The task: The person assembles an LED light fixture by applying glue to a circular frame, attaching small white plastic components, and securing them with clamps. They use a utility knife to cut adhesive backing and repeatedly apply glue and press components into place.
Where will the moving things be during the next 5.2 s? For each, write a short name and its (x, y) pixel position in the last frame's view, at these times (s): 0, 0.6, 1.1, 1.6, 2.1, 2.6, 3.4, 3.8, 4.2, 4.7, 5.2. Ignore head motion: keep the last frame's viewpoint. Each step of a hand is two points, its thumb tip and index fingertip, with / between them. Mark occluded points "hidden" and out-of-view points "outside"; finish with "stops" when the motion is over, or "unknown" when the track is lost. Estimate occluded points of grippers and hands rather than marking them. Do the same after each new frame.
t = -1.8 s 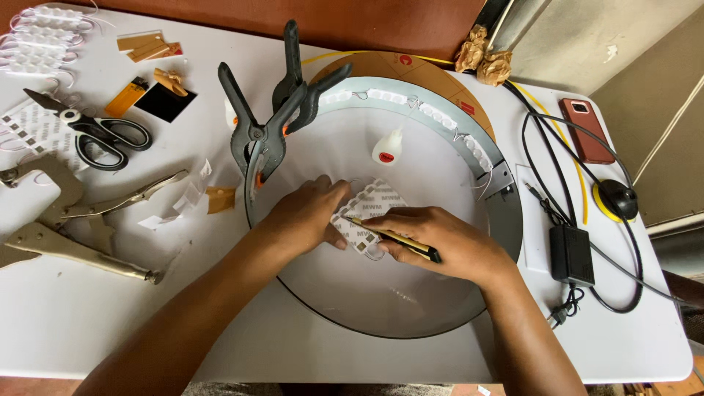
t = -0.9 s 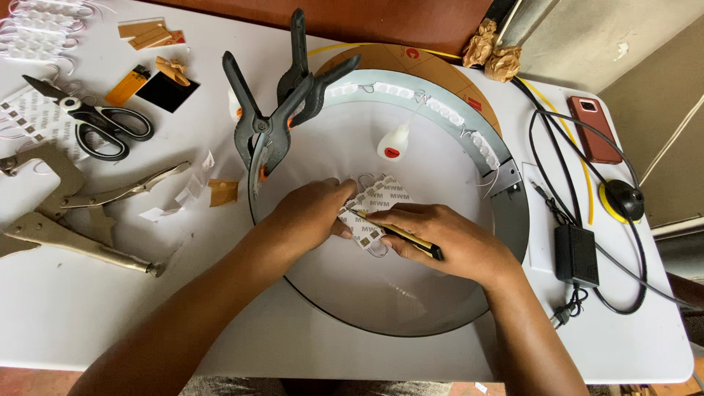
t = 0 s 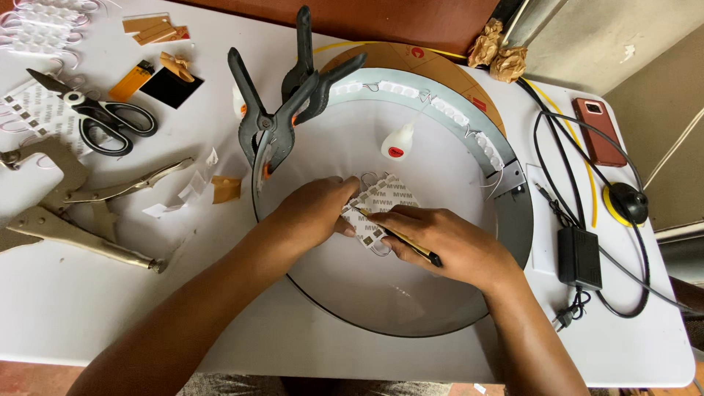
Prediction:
yellow and black utility knife: (406, 241) (402, 242) (404, 248) (406, 246) (414, 243) (419, 241) (433, 241) (421, 229) (416, 231) (415, 240) (427, 246)
left hand: (353, 234)/(356, 199) (353, 231)/(357, 197) (357, 220)/(355, 198) (357, 224)/(368, 184) (355, 229)/(359, 208) (356, 231)/(362, 209) (357, 227)/(380, 193) (351, 230)/(375, 194) (353, 231)/(372, 193) (381, 232)/(394, 183) (377, 237)/(378, 204)
right hand: (384, 239)/(365, 223) (382, 240)/(364, 227) (381, 245)/(374, 236) (386, 247)/(379, 238) (390, 245)/(380, 236) (399, 244)/(388, 239) (416, 248)/(391, 234) (399, 235)/(378, 215) (397, 236)/(381, 226) (397, 241)/(388, 231) (413, 247)/(405, 240)

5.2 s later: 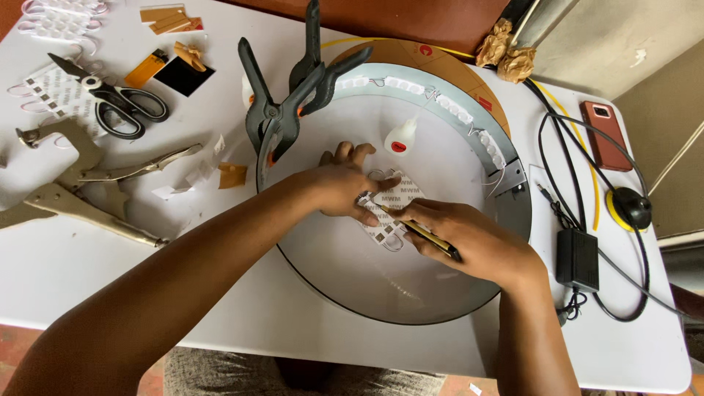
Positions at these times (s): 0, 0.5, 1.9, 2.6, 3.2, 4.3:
yellow and black utility knife: (425, 234) (439, 235) (425, 221) (428, 216) (427, 214) (422, 218)
left hand: (378, 227)/(381, 195) (377, 225)/(394, 185) (378, 221)/(391, 172) (379, 213)/(390, 170) stops
right hand: (410, 235)/(403, 228) (425, 243)/(410, 232) (407, 221)/(397, 211) (407, 216)/(396, 206) stops

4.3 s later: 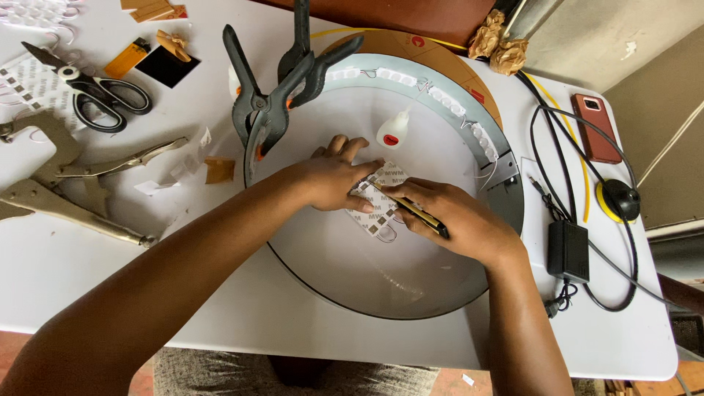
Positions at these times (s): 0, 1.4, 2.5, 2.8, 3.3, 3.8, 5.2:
yellow and black utility knife: (415, 211) (441, 201) (417, 204) (418, 206) (416, 206) (413, 216) (416, 225)
left hand: (372, 207)/(381, 163) (356, 216)/(373, 168) (356, 214)/(370, 169) (357, 212)/(372, 167) (355, 213)/(369, 170) (370, 213)/(383, 166) (373, 209)/(388, 173)
right hand: (397, 212)/(384, 202) (424, 205)/(402, 186) (399, 205)/(379, 187) (399, 207)/(382, 193) (399, 203)/(382, 190) (397, 217)/(389, 208) (400, 226)/(392, 220)

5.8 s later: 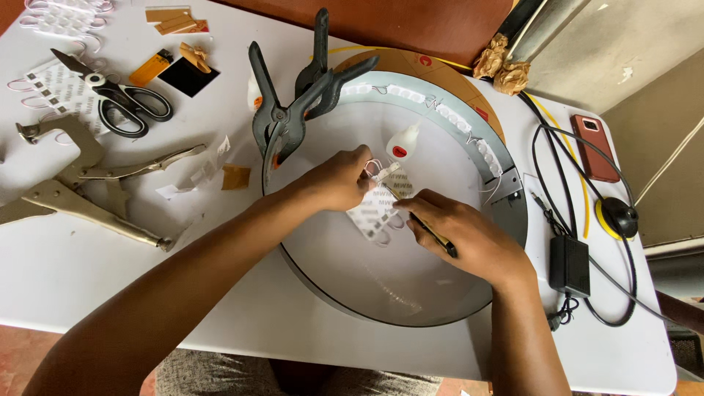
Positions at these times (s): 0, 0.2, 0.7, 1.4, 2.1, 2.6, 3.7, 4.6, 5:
yellow and black utility knife: (427, 228) (421, 237) (418, 236) (433, 227) (415, 239) (439, 235) (506, 210) (482, 214) (481, 213)
sheet of white LED modules with printed adhesive backing: (378, 204) (379, 208) (374, 212) (368, 217) (341, 225) (372, 223) (419, 205) (406, 208) (406, 208)
left hand: (371, 182)/(365, 173) (369, 178)/(361, 182) (362, 184)/(351, 194) (366, 195)/(357, 190) (348, 203)/(339, 196) (385, 203)/(372, 195) (433, 181)/(423, 175) (425, 188)/(413, 185) (422, 187)/(410, 184)
right hand: (410, 222)/(396, 213) (402, 233)/(390, 221) (401, 232)/(390, 228) (416, 228)/(420, 225) (410, 238)/(414, 233) (427, 241)/(434, 226) (491, 202)/(485, 195) (469, 206)/(466, 203) (469, 204)/(465, 203)

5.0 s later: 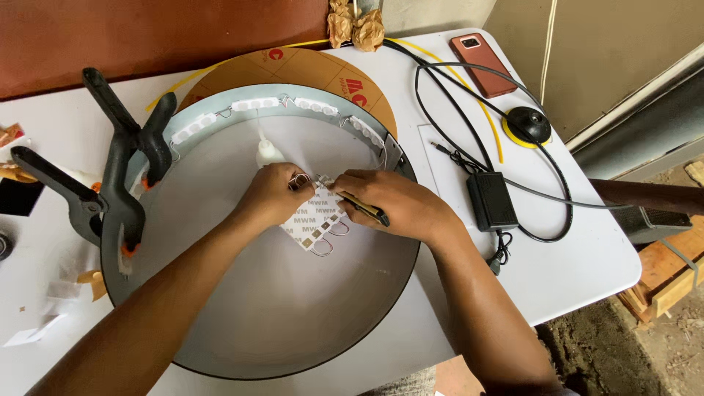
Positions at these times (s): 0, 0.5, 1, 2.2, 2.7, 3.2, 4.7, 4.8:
yellow and black utility knife: (357, 204) (357, 199) (363, 211) (347, 216) (306, 229) (321, 221) (290, 219) (290, 219)
sheet of white LED modules with printed adhesive backing: (313, 216) (316, 217) (319, 214) (275, 253) (242, 259) (254, 253) (272, 257) (272, 257)
left hand: (317, 188)/(308, 189) (310, 186)/(309, 184) (317, 186)/(311, 188) (280, 220)/(286, 212) (215, 239)/(214, 209) (239, 277)/(210, 240) (250, 269)/(249, 266) (250, 271)/(246, 268)
right hand: (340, 201)/(337, 201) (336, 201)/(335, 199) (349, 212)/(348, 217) (324, 207)/(319, 199) (281, 240)/(270, 219) (332, 216)/(312, 217) (259, 292)/(263, 270) (260, 289)/(264, 269)

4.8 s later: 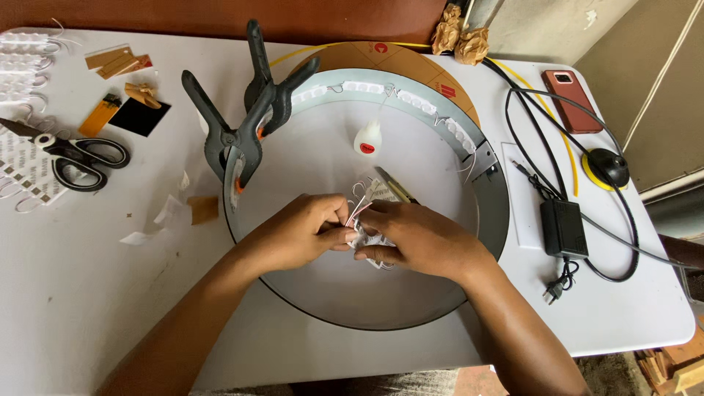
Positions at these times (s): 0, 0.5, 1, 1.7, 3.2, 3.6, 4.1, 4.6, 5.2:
sheet of white LED modules with printed adhesive backing: (372, 225) (364, 217) (364, 226) (348, 258) (353, 231) (351, 218) (365, 211) (367, 214) (378, 238)
left hand: (350, 233)/(345, 230) (336, 218)/(335, 213) (356, 225)/(345, 182) (344, 206)/(350, 208) (331, 194)/(338, 185) (325, 184)/(330, 179) (334, 186)/(336, 195) (334, 190)/(336, 198) (336, 193)/(339, 200)
right hand: (358, 251)/(362, 235) (395, 210)/(397, 179) (385, 200)/(364, 183) (362, 227)/(356, 224) (368, 210)/(367, 206) (370, 215)/(373, 216) (405, 177)/(391, 160) (381, 202)/(375, 189) (370, 224)/(367, 214)

